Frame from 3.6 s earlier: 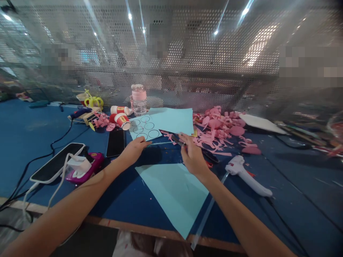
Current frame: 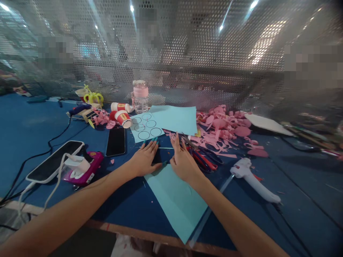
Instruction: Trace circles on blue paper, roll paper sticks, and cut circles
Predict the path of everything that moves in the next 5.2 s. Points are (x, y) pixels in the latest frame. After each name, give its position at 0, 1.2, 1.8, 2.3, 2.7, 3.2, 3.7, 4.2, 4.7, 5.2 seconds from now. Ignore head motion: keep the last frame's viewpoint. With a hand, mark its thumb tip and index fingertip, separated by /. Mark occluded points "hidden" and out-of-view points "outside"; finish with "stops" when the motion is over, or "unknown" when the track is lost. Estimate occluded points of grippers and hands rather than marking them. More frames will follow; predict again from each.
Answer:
left hand: (162, 164)/(159, 145) (164, 168)/(160, 148) (163, 167)/(159, 148) (164, 167)/(161, 147) (165, 167)/(163, 147) (165, 168)/(165, 150) (166, 167)/(165, 149) (166, 163)/(164, 144) (167, 168)/(165, 151) (166, 158)/(163, 141)
right hand: (174, 156)/(177, 132) (172, 163)/(170, 141) (171, 163)/(170, 140) (171, 163)/(169, 141) (171, 163)/(169, 139) (170, 163)/(168, 141) (169, 163)/(169, 140) (170, 160)/(170, 138) (172, 164)/(169, 141) (169, 160)/(169, 136)

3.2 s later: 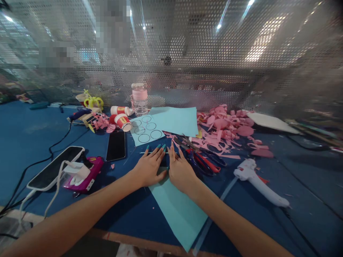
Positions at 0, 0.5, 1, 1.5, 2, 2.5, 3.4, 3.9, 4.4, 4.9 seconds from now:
thin rolled blue paper stick: (160, 153) (159, 153) (160, 150) (159, 154) (159, 149) (160, 151) (162, 151) (168, 153) (167, 147) (163, 148)
blue-handled scissors: (208, 154) (208, 154) (208, 154) (208, 154) (208, 154) (208, 154) (208, 154) (208, 154) (203, 149) (203, 149)
left hand: (166, 172)/(166, 153) (167, 171)/(166, 152) (167, 167)/(165, 147) (168, 172)/(166, 154) (167, 162)/(163, 144) (167, 161)/(164, 145) (165, 158)/(166, 144) (161, 156)/(169, 144) (160, 151)/(163, 149) (161, 149)/(170, 145)
right hand: (171, 167)/(169, 144) (171, 167)/(169, 143) (171, 164)/(170, 141) (173, 168)/(169, 144) (170, 163)/(169, 139) (172, 161)/(167, 139) (179, 155)/(175, 131) (199, 150)/(206, 140) (200, 158)/(210, 148) (194, 160)/(208, 151)

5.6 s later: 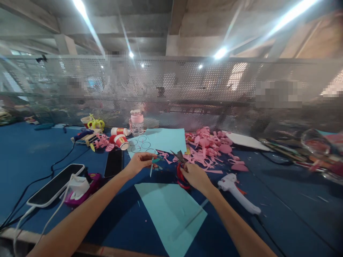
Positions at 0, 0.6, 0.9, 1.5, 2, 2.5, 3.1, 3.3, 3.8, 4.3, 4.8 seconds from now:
thin rolled blue paper stick: (153, 164) (154, 163) (156, 160) (157, 152) (157, 152) (160, 153) (158, 151) stops
blue-handled scissors: (185, 164) (186, 165) (185, 165) (188, 155) (184, 162) (179, 162) (178, 163) stops
left hand: (156, 161)/(156, 157) (158, 165)/(155, 161) (157, 163)/(152, 157) (156, 159)/(157, 153) (152, 157)/(156, 154) (148, 159)/(157, 151) (144, 153)/(154, 147) (142, 149)/(153, 146) (147, 144)/(154, 147) stops
right hand: (182, 168)/(185, 172) (191, 171)/(195, 166) (188, 174)/(192, 168) (184, 158)/(185, 158) (183, 162)/(177, 165) (175, 165)/(178, 172) (175, 167)/(177, 171) (176, 169)/(174, 172) (175, 169)/(173, 172) (173, 172)/(177, 173) (171, 168)/(177, 178)

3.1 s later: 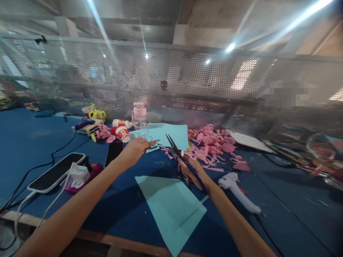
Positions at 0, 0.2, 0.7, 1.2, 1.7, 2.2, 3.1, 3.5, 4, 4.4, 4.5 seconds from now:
thin rolled blue paper stick: (161, 146) (158, 145) (159, 144) (161, 144) (160, 143) (160, 144) (164, 146) (165, 148) (155, 130) (163, 129) (164, 131)
blue-handled scissors: (181, 158) (181, 159) (181, 159) (182, 159) (180, 160) (181, 160) (187, 161) (185, 161) (191, 160) stops
left hand: (147, 146)/(158, 141) (145, 142)/(157, 140) (151, 138)/(157, 141) (149, 136)/(158, 141) (150, 136)/(157, 140) (151, 138)/(158, 143) (154, 138)/(159, 142) (162, 141)/(165, 142) (161, 132)/(164, 126) stops
right hand: (179, 162)/(179, 166) (179, 164)/(176, 168) (179, 165)/(176, 167) (175, 167)/(180, 169) (175, 164)/(180, 174) (177, 162)/(181, 175) (180, 155)/(184, 170) (176, 159)/(178, 167) (187, 154)/(179, 162) stops

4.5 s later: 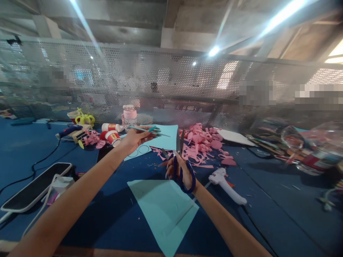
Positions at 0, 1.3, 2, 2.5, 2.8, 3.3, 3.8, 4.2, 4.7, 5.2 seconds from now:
thin rolled blue paper stick: (154, 133) (155, 142) (157, 145) (171, 157) (176, 160) (176, 164) (173, 164) (172, 166) (174, 165) (178, 163)
blue-handled scissors: (181, 160) (183, 158) (184, 160) (186, 161) (188, 162) (192, 165) stops
blue paper with traced circles: (139, 148) (139, 148) (139, 148) (139, 148) (139, 148) (134, 142) (134, 143) (159, 139) (160, 144) (162, 143)
left hand: (151, 131)/(154, 128) (154, 133)/(155, 133) (156, 146)/(165, 141) (166, 167)/(174, 157) (172, 183)/(173, 158) (138, 155)/(137, 144) (141, 152)/(142, 144) (154, 152)/(161, 139) (146, 146)/(141, 138) (140, 125)/(142, 127)
right hand: (178, 155)/(170, 164) (172, 155)/(165, 157) (184, 161)/(188, 163) unknown

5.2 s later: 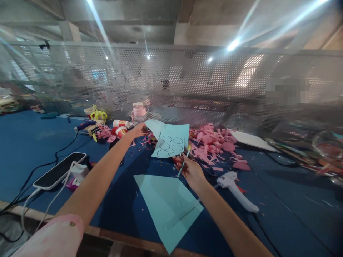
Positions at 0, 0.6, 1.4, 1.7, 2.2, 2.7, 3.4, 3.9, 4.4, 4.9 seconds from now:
thin rolled blue paper stick: (184, 163) (187, 163) (186, 163) (179, 145) (168, 141) (171, 131) (172, 135) stops
blue paper with traced circles: (169, 142) (173, 145) (177, 138) (175, 135) (176, 138) (172, 133) stops
red and white paper cup: (121, 133) (121, 133) (121, 133) (121, 133) (121, 133) (121, 133) (120, 131) (138, 129) stops
pink paper craft with yellow wheel: (103, 133) (103, 133) (103, 133) (103, 133) (103, 133) (103, 133) (103, 133) (103, 133) (105, 132) (111, 135)
left hand: (148, 123)/(151, 125) (169, 141)/(170, 135) (172, 150)/(171, 140) (163, 149)/(166, 141) (149, 145)/(151, 138) (154, 141)/(160, 130) (132, 136)/(129, 128) (147, 139)/(147, 134) (126, 132)/(121, 125) (138, 131)/(139, 128)
right hand: (183, 156)/(181, 156) (186, 155)/(184, 156) (184, 149)/(183, 152) (175, 143)/(178, 143) (169, 148)/(170, 138) (171, 138)/(175, 129) (170, 138)/(172, 140) stops

